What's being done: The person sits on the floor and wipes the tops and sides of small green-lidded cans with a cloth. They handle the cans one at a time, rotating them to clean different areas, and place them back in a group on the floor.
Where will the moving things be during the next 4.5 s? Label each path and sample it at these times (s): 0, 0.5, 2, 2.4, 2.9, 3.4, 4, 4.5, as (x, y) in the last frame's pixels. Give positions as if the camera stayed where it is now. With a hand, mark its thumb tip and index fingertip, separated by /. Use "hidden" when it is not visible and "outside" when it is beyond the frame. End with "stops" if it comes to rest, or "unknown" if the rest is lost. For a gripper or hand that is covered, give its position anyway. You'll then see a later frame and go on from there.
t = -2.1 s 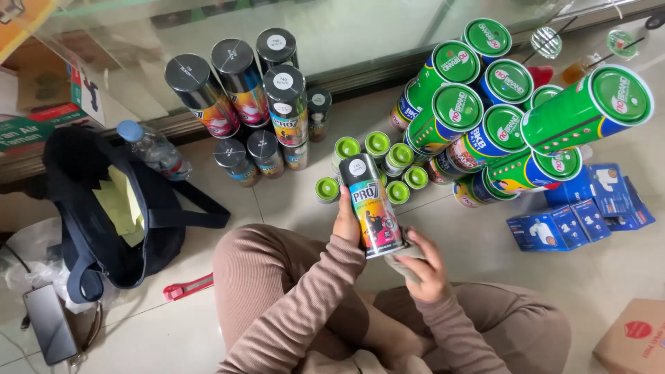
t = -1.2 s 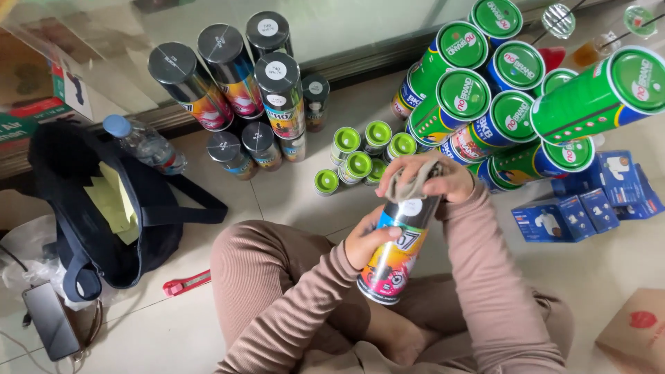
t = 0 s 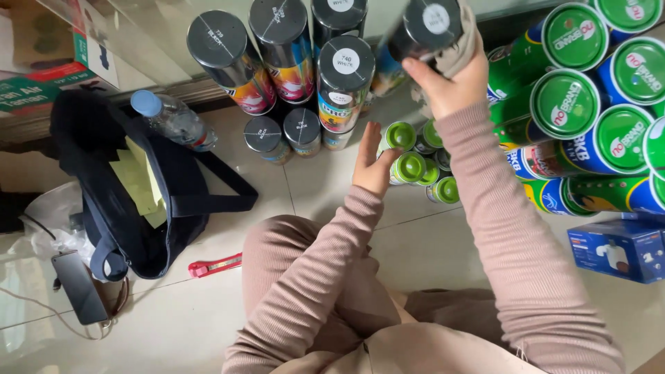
colorful spray paint can with dark cap: (414, 44) (388, 36) (394, 93) stops
gray wiping cloth: (455, 54) (428, 34) (470, 248) (452, 266) (460, 285) (454, 267) (456, 288) (475, 311)
small can with lime-green lid: hidden hidden (437, 266) (430, 259) (434, 259) (433, 253) (442, 263) (441, 251)
left hand: (399, 150)/(371, 124) (389, 125)/(372, 95) (452, 291)/(457, 251) (447, 280)/(446, 243) (453, 278)/(442, 240) (441, 267)/(443, 238) (458, 279)/(457, 247) (458, 276)/(439, 229)
right hand: (406, 60)/(454, 8) (382, 47)/outside (480, 286)/(481, 278) (468, 284)/(452, 268) (483, 270)/(480, 259) (468, 273)/(455, 263) (454, 278)/(449, 278) (509, 286)/(513, 280)

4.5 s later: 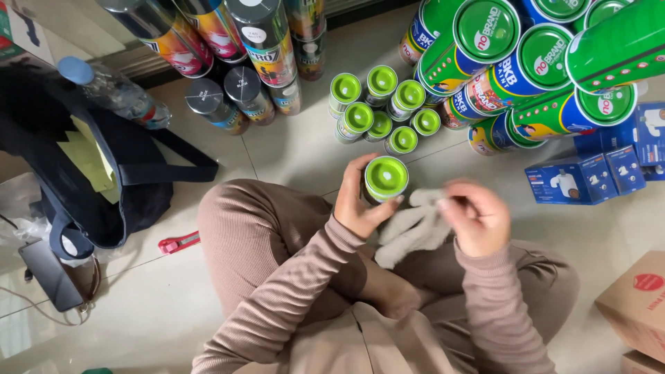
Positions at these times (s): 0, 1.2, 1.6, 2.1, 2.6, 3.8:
gray wiping cloth: (414, 225) (407, 221) (402, 222) (391, 189) (410, 202) (395, 184)
small can with lime-green lid: (384, 181) (393, 183) (389, 186) (368, 168) (379, 183) (393, 193)
left hand: (397, 197)/(375, 155) (369, 168)/(369, 163) (371, 173)/(389, 162) (356, 158)/(375, 159) (384, 181)/(379, 148) (406, 203)/(398, 171)
right hand: (441, 197)/(445, 191) (422, 177)/(418, 150) (413, 168)/(408, 147) (397, 192)/(396, 187) (412, 202)/(408, 197) (401, 182)/(396, 181)

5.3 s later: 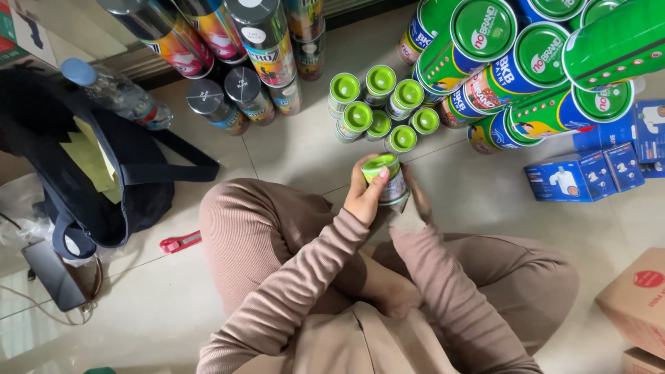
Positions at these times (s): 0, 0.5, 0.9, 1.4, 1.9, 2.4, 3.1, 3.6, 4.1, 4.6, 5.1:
gray wiping cloth: (406, 211) (378, 191) (380, 159) (363, 118) (401, 170) (417, 188) (392, 195) (403, 190) (405, 210) (406, 208) (412, 218)
small can with lime-green lid: (386, 180) (367, 162) (325, 132) (321, 128) (314, 130) stops
small can with lime-green lid: (355, 118) (355, 118) (355, 118) (350, 118) (370, 158) (390, 182) (389, 196) (392, 178) (403, 179) (391, 186) (397, 197)
left hand: (386, 170)/(377, 156) (376, 172)/(353, 131) (328, 148)/(320, 120) (310, 140)/(311, 117) (371, 176)/(373, 133) (398, 205)/(394, 162) (401, 210)/(397, 176) (396, 177)/(367, 157) (387, 172)/(381, 153) (385, 173)/(395, 165) (416, 206)/(397, 179)
right hand: (401, 169)/(383, 160) (379, 144)/(382, 142) (367, 136)/(367, 124) (355, 135)/(355, 124) (387, 168)/(385, 151) (414, 186)/(402, 185) (390, 187)/(377, 175) (409, 176)/(416, 150) (420, 161)/(410, 147) (421, 164)/(412, 148) (399, 163)/(388, 164)

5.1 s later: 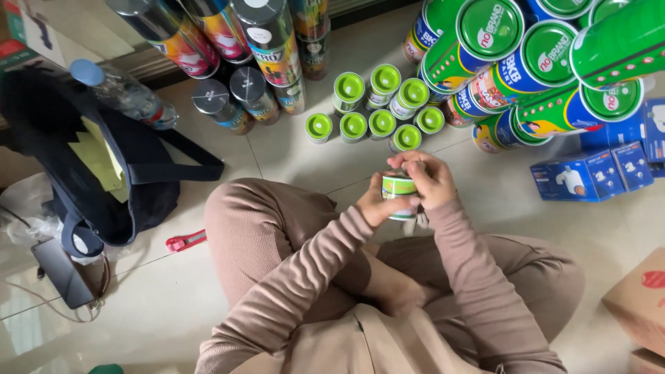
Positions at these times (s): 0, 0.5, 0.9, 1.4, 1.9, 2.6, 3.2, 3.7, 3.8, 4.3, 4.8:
gray wiping cloth: (416, 217) (425, 181) (396, 178) (371, 195) (362, 151) (332, 156) (333, 142) (333, 143) (333, 144) (330, 144) (356, 135)
small can with lime-green lid: (400, 195) (404, 196) (385, 176) (363, 147) (313, 116) (308, 113) (306, 108) stops
left hand: (419, 205)/(400, 178) (422, 212)/(404, 181) (398, 196)/(381, 157) (380, 168)/(357, 124) (329, 140)/(306, 103) (316, 136)/(297, 105) (301, 130)/(291, 113) (301, 130)/(291, 118) (302, 129)/(293, 118) (300, 128)/(292, 117) (324, 152)/(313, 149)
right hand: (403, 161)/(391, 162) (456, 144)/(416, 161) (389, 146)/(382, 136) (360, 152)/(365, 158) (349, 125)/(349, 123) (336, 127)/(335, 127) (328, 119)/(329, 108) (330, 120)/(331, 110) (329, 120)/(330, 110) (312, 119)/(316, 109) (349, 144)/(351, 128)

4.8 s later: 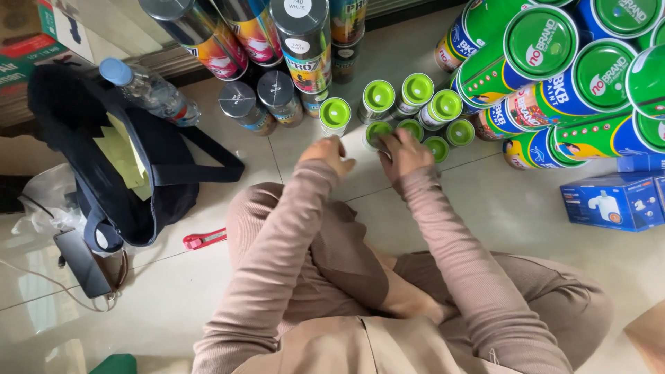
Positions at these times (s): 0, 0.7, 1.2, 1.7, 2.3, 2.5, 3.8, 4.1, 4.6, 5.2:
gray wiping cloth: (387, 146) (393, 177) (409, 192) (422, 202) (444, 190) (418, 198) (411, 212) (419, 212) (421, 212) (428, 199)
small can with lime-green lid: (378, 135) (381, 164) (401, 182) (402, 184) (404, 184) (406, 186) (400, 182) (414, 180) (406, 182) (413, 192)
left hand: (353, 163)/(341, 158) (381, 190)/(381, 147) (405, 196)/(403, 159) (405, 201)/(401, 162) (405, 201)/(398, 162) (412, 203)/(406, 165) (411, 189)/(403, 164) (415, 179)/(395, 151) (410, 181)/(401, 158) (424, 210)/(419, 170)
right hand: (378, 155)/(381, 139) (384, 182)/(390, 169) (405, 195)/(408, 188) (410, 198)/(418, 195) (437, 191)/(442, 185) (411, 194)/(408, 189) (434, 181)/(426, 151) (436, 165)/(433, 148) (430, 178)/(422, 154) (424, 207)/(419, 198)

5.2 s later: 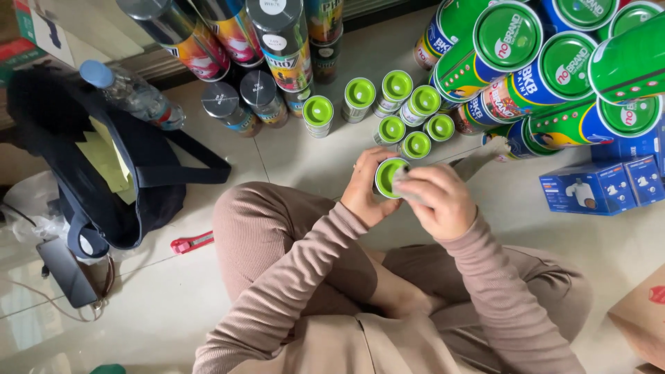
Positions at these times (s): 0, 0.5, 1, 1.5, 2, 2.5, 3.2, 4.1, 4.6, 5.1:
gray wiping cloth: (405, 184) (394, 195) (450, 156) (398, 197) (387, 190) (349, 108) (346, 107) (375, 130) (436, 185) (393, 190)
small can with lime-green lid: (392, 179) (384, 174) (388, 173) (387, 171) (362, 146) (318, 100) stops
small can with lime-green lid: (359, 96) (359, 96) (359, 96) (359, 96) (359, 96) (359, 96) (359, 96) (359, 105) (384, 181) (385, 178)
left hand: (403, 196)/(396, 156) (391, 191)/(384, 155) (390, 184)/(384, 149) (396, 183)/(378, 146) (380, 165)/(347, 122) (327, 118)/(304, 85) (323, 118)/(297, 90) (357, 152)/(356, 138) (394, 202)/(389, 157) (389, 199)/(390, 158)
right hand: (402, 192)/(397, 183) (398, 190)/(386, 182) (443, 161)/(462, 132) (394, 144)/(386, 152) (384, 155)/(381, 159) (335, 115)/(341, 90) (329, 117)/(335, 89) (363, 127)/(366, 113) (423, 173)/(425, 159) (382, 190)/(387, 176)

